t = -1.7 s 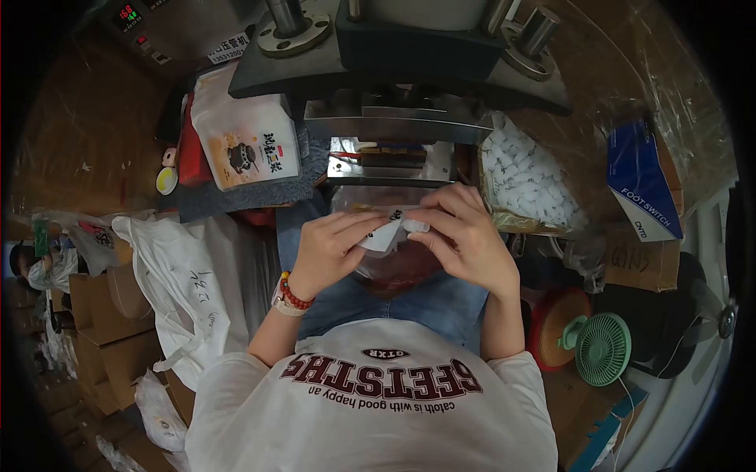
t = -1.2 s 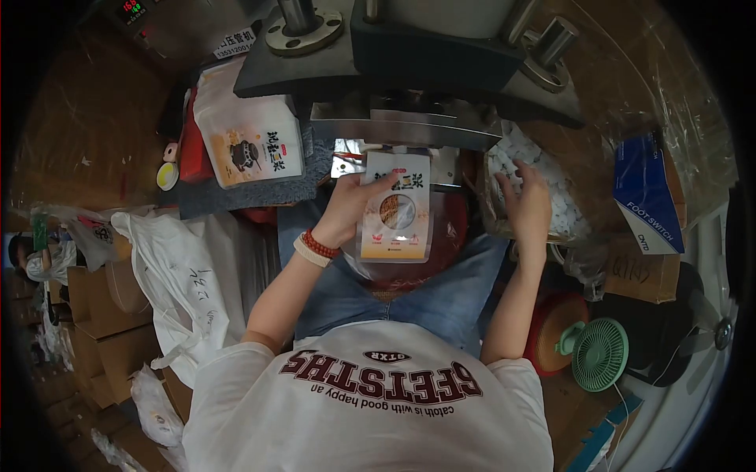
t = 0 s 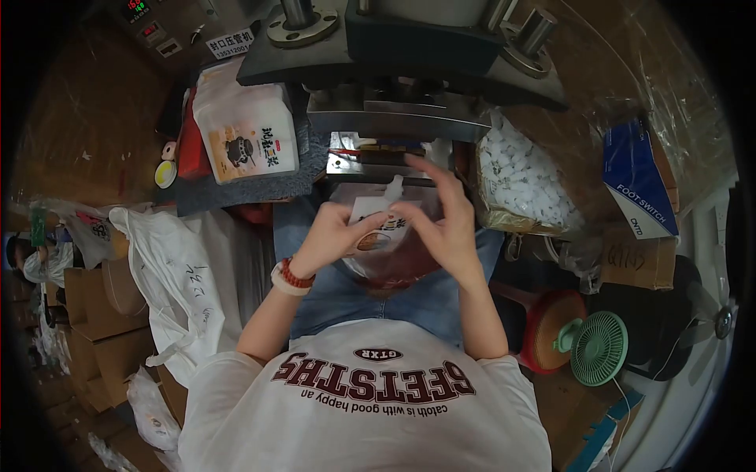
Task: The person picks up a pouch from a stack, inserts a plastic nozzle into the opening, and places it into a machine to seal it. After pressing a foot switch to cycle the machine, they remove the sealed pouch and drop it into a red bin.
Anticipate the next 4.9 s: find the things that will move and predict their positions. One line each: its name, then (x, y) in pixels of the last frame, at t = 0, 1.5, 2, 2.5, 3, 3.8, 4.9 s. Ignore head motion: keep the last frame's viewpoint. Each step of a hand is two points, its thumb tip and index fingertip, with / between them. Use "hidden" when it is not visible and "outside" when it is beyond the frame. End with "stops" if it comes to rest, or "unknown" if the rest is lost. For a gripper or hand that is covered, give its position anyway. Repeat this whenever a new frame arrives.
printed pouch: (248, 142) (383, 228) (388, 197) (388, 197) hidden hidden hidden
printed pouch: hidden (249, 140) (249, 140) (282, 190) (383, 224) (388, 195) hidden
printed pouch: hidden hidden hidden (247, 141) (247, 141) (272, 190) (389, 191)
white plastic nozzle: hidden hidden hidden (403, 201) (395, 173) hidden hidden
left hand: (381, 223)/(385, 214) (382, 221)/(379, 214) (357, 162)/(347, 155) (285, 213)/(299, 193) (386, 208)/(389, 207) (282, 215)/(283, 183) (389, 170)/(395, 175)
right hand: (402, 204)/(411, 177) (439, 191)/(443, 166) (488, 165)/(488, 151) (410, 213)/(410, 190) (438, 186)/(445, 161) (470, 185)/(485, 153) (493, 178)/(497, 170)

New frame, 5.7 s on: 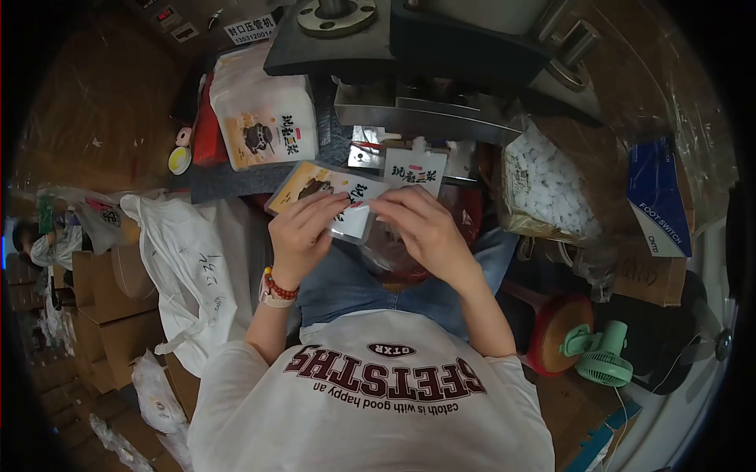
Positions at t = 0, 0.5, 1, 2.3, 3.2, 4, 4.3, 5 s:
printed pouch: (328, 201) (409, 202) (413, 196) hidden hidden hidden hidden hidden
printed pouch: (268, 131) (268, 131) (274, 153) (407, 233) (412, 192) hidden hidden hidden
printed pouch: hidden hidden hidden (272, 124) (286, 178) (405, 211) (407, 215) (416, 200)
white plastic nozzle: (372, 204) (419, 144) hidden hidden hidden hidden hidden hidden
white plastic nozzle: hidden hidden hidden hidden (495, 181) (431, 205) (457, 191) (419, 143)
left hand: (324, 222)/(343, 201) (409, 173)/(415, 181) (309, 187)/(298, 150) (402, 231)/(402, 226) (292, 208)/(303, 180) (395, 214)/(404, 198) (402, 224)/(409, 207) (413, 169)/(419, 168)
right hand: (388, 226)/(380, 196) (533, 167)/(541, 153) (517, 171)/(521, 163) (449, 207)/(462, 179) (486, 196)/(498, 170) (440, 217)/(441, 196) (453, 207)/(457, 186) (518, 165)/(529, 146)

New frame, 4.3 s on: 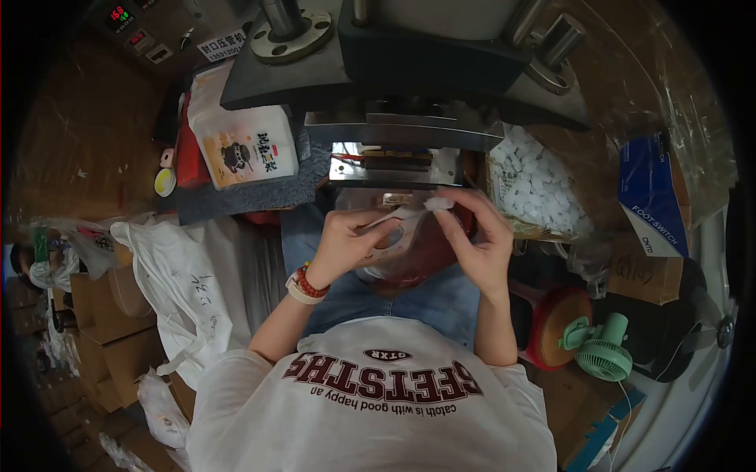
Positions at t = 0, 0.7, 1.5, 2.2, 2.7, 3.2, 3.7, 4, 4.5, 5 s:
printed pouch: (387, 232) (395, 216) (395, 208) (395, 208) (395, 208) (395, 208) hidden hidden hidden hidden
printed pouch: (246, 149) (246, 149) (271, 201) (371, 250) (380, 246) (385, 243) (397, 249) (396, 212) (394, 201) (394, 201)
white plastic nozzle: (437, 204) (399, 153) hidden hidden hidden hidden hidden hidden hidden hidden
white plastic nozzle: hidden hidden (492, 178) (398, 225) (410, 227) (411, 230) (406, 203) (401, 152) (407, 152) (413, 152)
left hand: (385, 237)/(393, 219) (393, 180)/(401, 178) (273, 226)/(280, 203) (362, 249)/(379, 233) (388, 248)/(391, 231) (393, 249)/(397, 239) (394, 239)/(396, 240) (392, 185)/(399, 188) (295, 138)/(263, 109) (300, 130)/(250, 101)
right hand: (434, 221)/(437, 200) (502, 169)/(513, 149) (489, 191)/(498, 174) (405, 247)/(410, 206) (415, 242)/(418, 220) (415, 244)/(427, 234) (428, 230)/(439, 198) (484, 235)/(486, 223) (524, 240)/(522, 229) (501, 177)/(504, 159)

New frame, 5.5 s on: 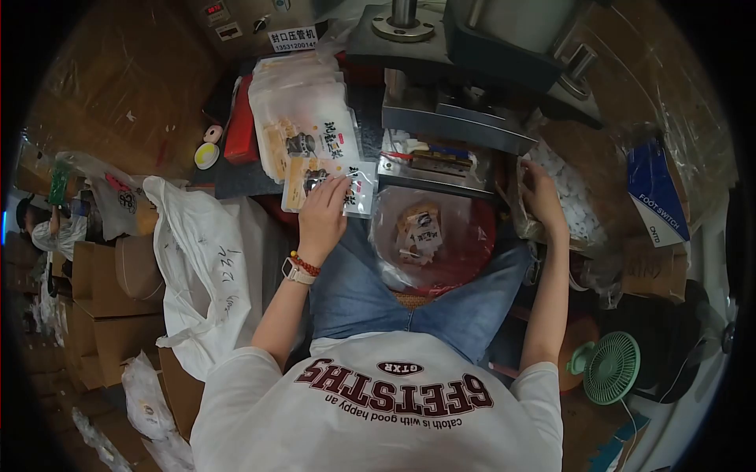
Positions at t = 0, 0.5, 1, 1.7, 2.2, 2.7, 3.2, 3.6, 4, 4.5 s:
printed pouch: (330, 186) (370, 211) (422, 236) (430, 204) (430, 204) (430, 204) hidden hidden hidden hidden
printed pouch: (307, 138) (307, 138) (307, 138) (307, 138) (307, 138) (331, 173) (366, 202) (433, 221) (446, 192) (443, 193)
printed pouch: hidden hidden hidden hidden hidden hidden (314, 132) (314, 132) (314, 132) (327, 180)
white plastic nozzle: hidden (533, 192) (452, 209) (447, 177) (444, 157) hidden hidden hidden hidden hidden
white plastic nozzle: hidden hidden hidden hidden hidden hidden (463, 228) (458, 214) hidden hidden
left hand: (342, 207)/(349, 179) (364, 222)/(377, 201) (422, 248)/(426, 239) (385, 168)/(391, 171) (350, 205)/(354, 203) (339, 202)/(350, 170) (358, 223)/(375, 200) (411, 239)/(420, 226) (439, 172)/(444, 175) (333, 213)/(348, 185)
right hand: (521, 181)/(522, 165) (521, 197)/(531, 190) (455, 224)/(471, 188) (535, 186)/(537, 178) (531, 204)/(538, 191) (526, 185)/(526, 169) (462, 235)/(468, 209) (456, 223)/(459, 196) (526, 191)/(531, 185) (480, 223)/(485, 200)

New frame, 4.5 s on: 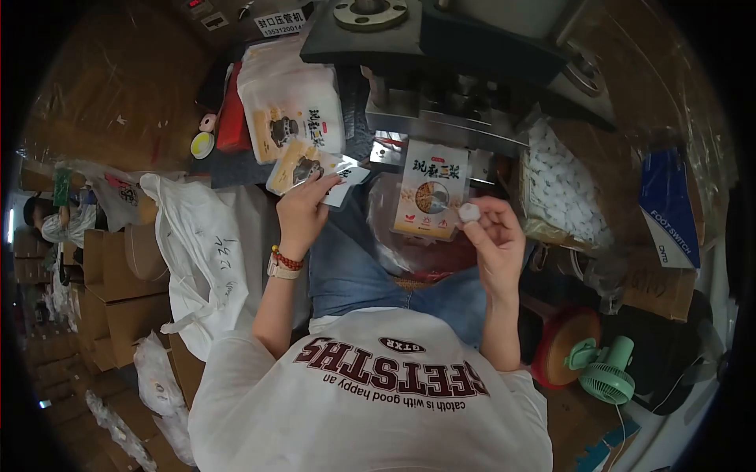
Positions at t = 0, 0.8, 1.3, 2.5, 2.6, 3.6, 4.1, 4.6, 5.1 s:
printed pouch: (314, 172) (430, 194) (431, 188) hidden hidden hidden hidden hidden hidden
printed pouch: (294, 122) (294, 122) (303, 145) (431, 195) (432, 191) hidden hidden hidden hidden
printed pouch: hidden hidden hidden (294, 121) (294, 121) (399, 198) (436, 189) (438, 171) (438, 171)
printed pouch: hidden hidden hidden hidden hidden (296, 120) (296, 120) (295, 119) (362, 186)
white plastic nozzle: (468, 214) (439, 142) hidden hidden hidden hidden hidden hidden hidden
white plastic nozzle: hidden hidden hidden hidden hidden (442, 209) (439, 144) hidden hidden
left hand: (324, 202)/(338, 175) (431, 165)/(436, 170) (336, 185)/(322, 143) (424, 157)/(428, 160) (387, 149)/(364, 128) (392, 216)/(411, 197) (430, 171)/(435, 177) (349, 163)/(321, 119) (357, 210)/(377, 190)
right hand: (469, 224)/(477, 198) (541, 170)/(549, 159) (545, 182)/(548, 163) (535, 179)/(540, 170) (538, 181)/(547, 171) (453, 219)/(450, 200) (530, 176)/(537, 162) (534, 184)/(541, 172) (416, 214)/(414, 196)

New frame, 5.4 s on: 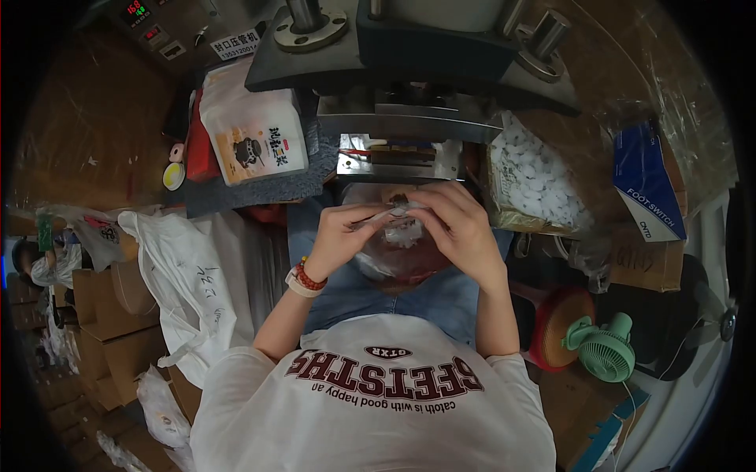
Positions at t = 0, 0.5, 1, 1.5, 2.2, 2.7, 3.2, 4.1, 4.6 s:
printed pouch: (376, 218) (400, 218) (397, 193) (399, 194) hidden hidden hidden hidden hidden
printed pouch: (257, 143) (257, 143) (257, 143) (290, 202) (400, 198) (404, 192) (404, 192) hidden hidden
printed pouch: hidden hidden hidden (256, 143) (256, 143) (275, 173) (333, 212) (399, 202) (399, 197)
printed pouch: hidden hidden hidden hidden hidden hidden (257, 142) (257, 142) (268, 164)
white plastic nozzle: (403, 209) (415, 177) hidden hidden hidden hidden hidden hidden hidden
white plastic nozzle: hidden hidden hidden (405, 208) (400, 142) (400, 160) (399, 178) hidden hidden
white plastic nozzle: hidden hidden hidden hidden hidden hidden (385, 217) (403, 146) hidden
left hand: (373, 229)/(387, 212) (398, 213)/(400, 210) (384, 164)/(385, 169) (295, 224)/(307, 197) (399, 167)/(404, 170) (296, 207)/(288, 171) (331, 237)/(351, 214) (395, 174)/(402, 180) (299, 202)/(280, 164)
right hand: (417, 213)/(415, 194) (429, 188)/(434, 167) (501, 161)/(507, 151) (407, 215)/(413, 198) (507, 165)/(516, 156) (506, 168)/(510, 160) (391, 235)/(397, 214) (516, 166)/(524, 161) (503, 182)/(502, 168)

